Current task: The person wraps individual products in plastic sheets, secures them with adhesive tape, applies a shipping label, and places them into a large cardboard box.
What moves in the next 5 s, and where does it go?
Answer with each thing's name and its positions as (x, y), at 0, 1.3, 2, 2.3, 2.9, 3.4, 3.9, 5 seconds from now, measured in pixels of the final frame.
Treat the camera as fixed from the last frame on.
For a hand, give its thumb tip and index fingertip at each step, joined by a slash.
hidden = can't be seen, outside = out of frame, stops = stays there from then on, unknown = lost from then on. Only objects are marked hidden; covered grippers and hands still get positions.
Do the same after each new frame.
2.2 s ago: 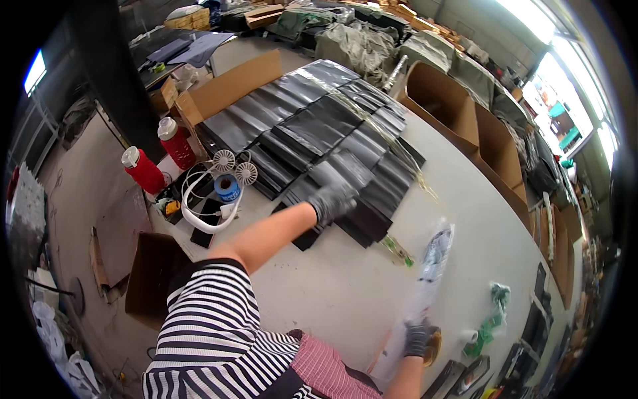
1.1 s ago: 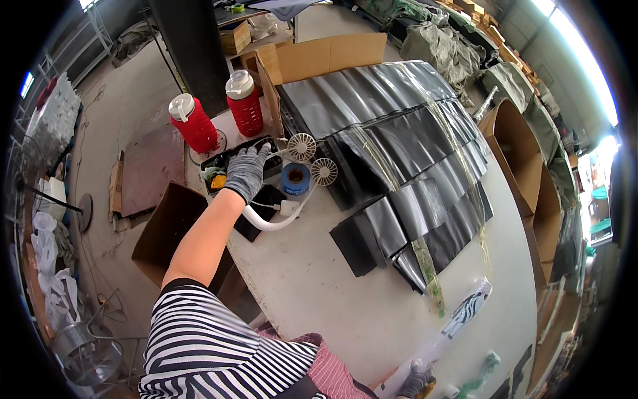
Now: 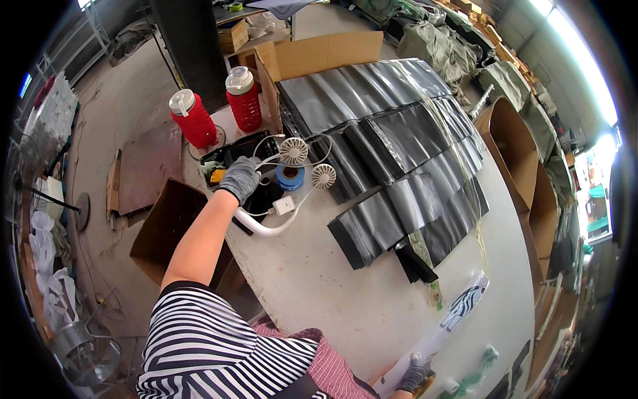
white neck fan: (274, 190) (158, 334) (85, 336) (75, 317) (52, 289) (49, 273) (43, 297) hidden
left hand: (259, 174)/(258, 162) (142, 328)/(133, 310) (82, 341)/(79, 335) (71, 322)/(69, 318) (46, 293)/(46, 292) (44, 279)/(44, 278) (60, 271)/(62, 271) (94, 208)/(98, 208)
right hand: (414, 356)/(429, 355) (345, 309)/(359, 294) (150, 303)/(151, 290) (119, 283)/(122, 274) (80, 203)/(83, 200) (59, 222)/(61, 219) (52, 227)/(54, 224) (96, 326)/(103, 327)

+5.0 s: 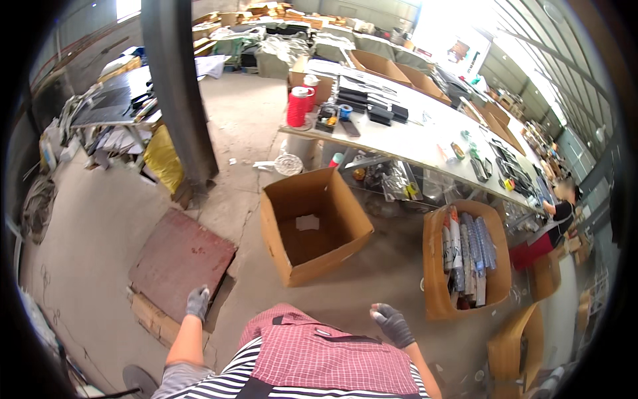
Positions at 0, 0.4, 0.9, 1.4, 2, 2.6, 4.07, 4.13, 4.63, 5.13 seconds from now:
rolled zebra-print mat: (427, 135) (427, 135) (427, 135) (427, 135) (439, 138) (437, 136) (438, 147) (435, 146) (461, 141) (446, 160)
black plastic mailing bag: hidden hidden hidden hidden hidden (355, 96) (408, 53) (411, 52) (439, 85) (433, 125)
empty cardboard box: (313, 224) (320, 209) (331, 205) (333, 174) stops
left hand: (206, 291)/(208, 290) (361, 227)/(361, 223) (405, 215)/(402, 214) (394, 140)/(389, 138) (356, 100)/(357, 95) (354, 113)/(353, 112) (405, 26)/(407, 26) (411, 22)/(414, 23) (443, 98)/(439, 89) (433, 147)/(432, 147)
right hand: (375, 315)/(377, 308) (419, 365)/(415, 366) (474, 287)/(470, 290) (468, 190)/(468, 189) (446, 161)/(454, 149) (446, 159)/(453, 149) (438, 146)/(441, 143) (439, 146)/(441, 144) (468, 146)/(465, 144) (463, 172)/(463, 166)

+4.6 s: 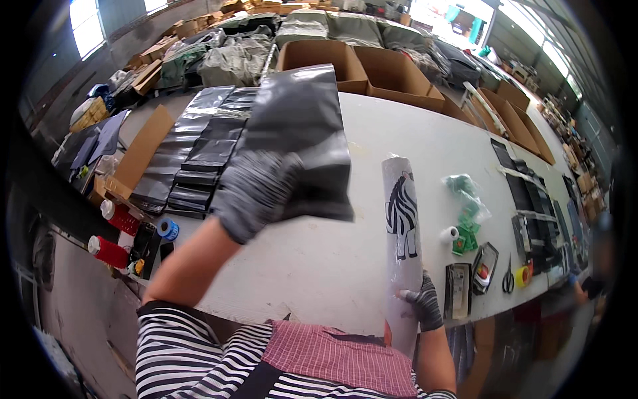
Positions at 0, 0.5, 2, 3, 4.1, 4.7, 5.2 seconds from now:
rolled zebra-print mat: (404, 254) (363, 286) (353, 269) hidden hidden hidden hidden
black plastic mailing bag: (297, 145) (360, 193) (369, 180) (339, 209) (342, 211) (359, 217) (357, 217)
left hand: (307, 195)/(295, 164) (348, 248)/(349, 245) (330, 243)/(331, 241) (307, 292)/(306, 289) (312, 290)/(311, 286) (332, 282)/(336, 277) (334, 275)/(328, 278)
right hand: (401, 294)/(409, 266) (371, 345)/(390, 315) (368, 241)/(372, 238) (445, 247)/(446, 249) (495, 254)/(500, 251) (356, 286)/(353, 288) (344, 295)/(346, 290)

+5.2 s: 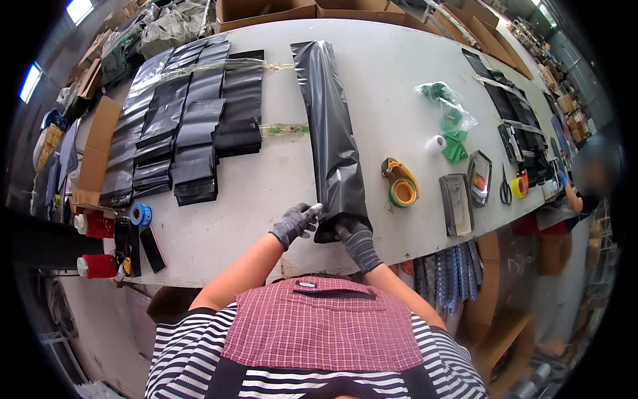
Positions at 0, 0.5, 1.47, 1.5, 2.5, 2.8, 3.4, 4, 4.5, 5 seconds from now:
black plastic mailing bag: (331, 140) (332, 140) (326, 135) (328, 138) (330, 141) (327, 141) (323, 143) (331, 153) stops
white shipping label: (458, 204) (458, 204) (458, 204) (458, 204) (458, 204) (455, 200) (450, 199) (436, 205) (415, 213) (402, 205)
left hand: (320, 208)/(315, 213) (315, 212)/(317, 218) (307, 216)/(313, 215) (305, 216)/(312, 219) (338, 226)/(328, 184) unknown
right hand: (337, 227)/(338, 221) (329, 243)/(330, 239) (373, 219)/(373, 220) (371, 218)/(371, 219) (448, 216)/(453, 214) (441, 219)/(448, 215) (445, 214)/(447, 214) (422, 230)/(419, 227) (409, 236)/(403, 231) (411, 242)/(404, 240)

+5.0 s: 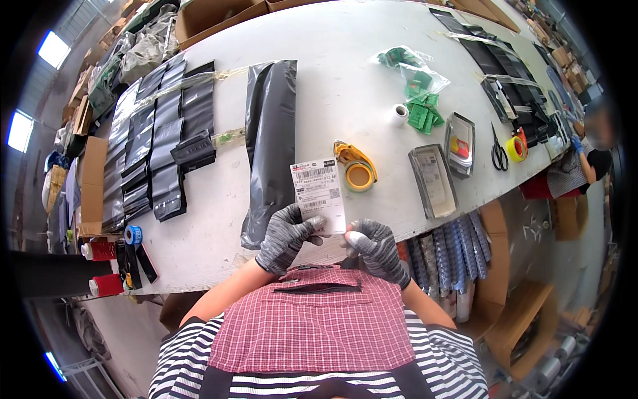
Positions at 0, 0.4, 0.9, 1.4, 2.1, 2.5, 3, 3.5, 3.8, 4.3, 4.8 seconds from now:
black plastic mailing bag: (271, 155) (271, 155) (271, 155) (271, 155) (270, 151) (272, 150) (262, 160) (263, 163) (274, 164) (245, 160) (240, 157)
white shipping label: (319, 197) (315, 195) (323, 225) (312, 200) (278, 142) (273, 143) (261, 155) (264, 157) (272, 153) (231, 151) (233, 152)
orange tape dispenser: (356, 167) (356, 167) (356, 167) (356, 167) (356, 167) (356, 167) (340, 178) (332, 239) (330, 222) (252, 218) (316, 230)
left hand: (322, 221)/(321, 213) (321, 219)/(319, 213) (324, 224)/(324, 211) (286, 191)/(290, 195) (277, 153)/(280, 135) (293, 150)/(274, 116) (273, 208)/(277, 203) (296, 236)/(301, 239) (252, 221)/(241, 216) (241, 238)/(221, 215) (246, 235)/(226, 209)
right hand: (351, 235)/(346, 232) (351, 231)/(347, 229) (343, 224)/(341, 224) (363, 225)/(365, 219) (424, 252)/(427, 254) (386, 210)/(393, 206) (345, 186)/(345, 177) (345, 256)/(346, 224) (345, 237)/(344, 208) (270, 232)/(269, 203) (327, 243)/(331, 215)

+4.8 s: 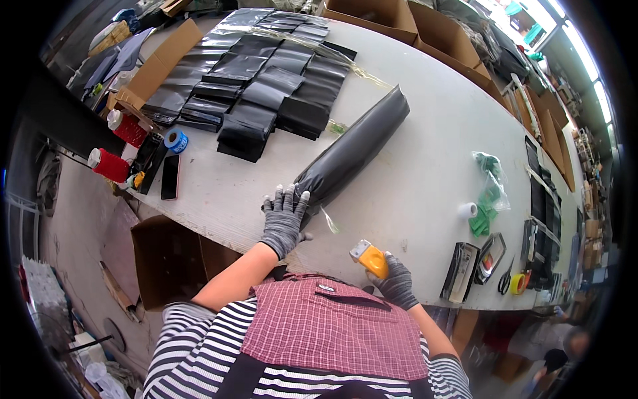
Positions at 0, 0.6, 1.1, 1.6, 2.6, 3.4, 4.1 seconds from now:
black plastic mailing bag: (349, 158) (339, 148) (341, 145) (349, 196) hidden hidden hidden
white shipping label: (348, 150) (350, 153) (346, 148) (353, 173) hidden hidden hidden
orange tape dispenser: (370, 259) (331, 222) (383, 226) stops
rolled white printed mat with orange end: hidden hidden hidden hidden hidden (360, 316) (371, 359)
left hand: (303, 225)/(304, 191) (308, 228)/(317, 206) (312, 207)/(309, 172) (334, 175)/(351, 188) (418, 337)/(425, 330) (388, 297)/(406, 283) (366, 353)/(391, 350)
right hand: (369, 274)/(385, 254) (344, 228)/(345, 218) (381, 218)/(392, 207) (334, 279)/(341, 254) outside (365, 323)/(381, 321) (367, 370)/(372, 355)

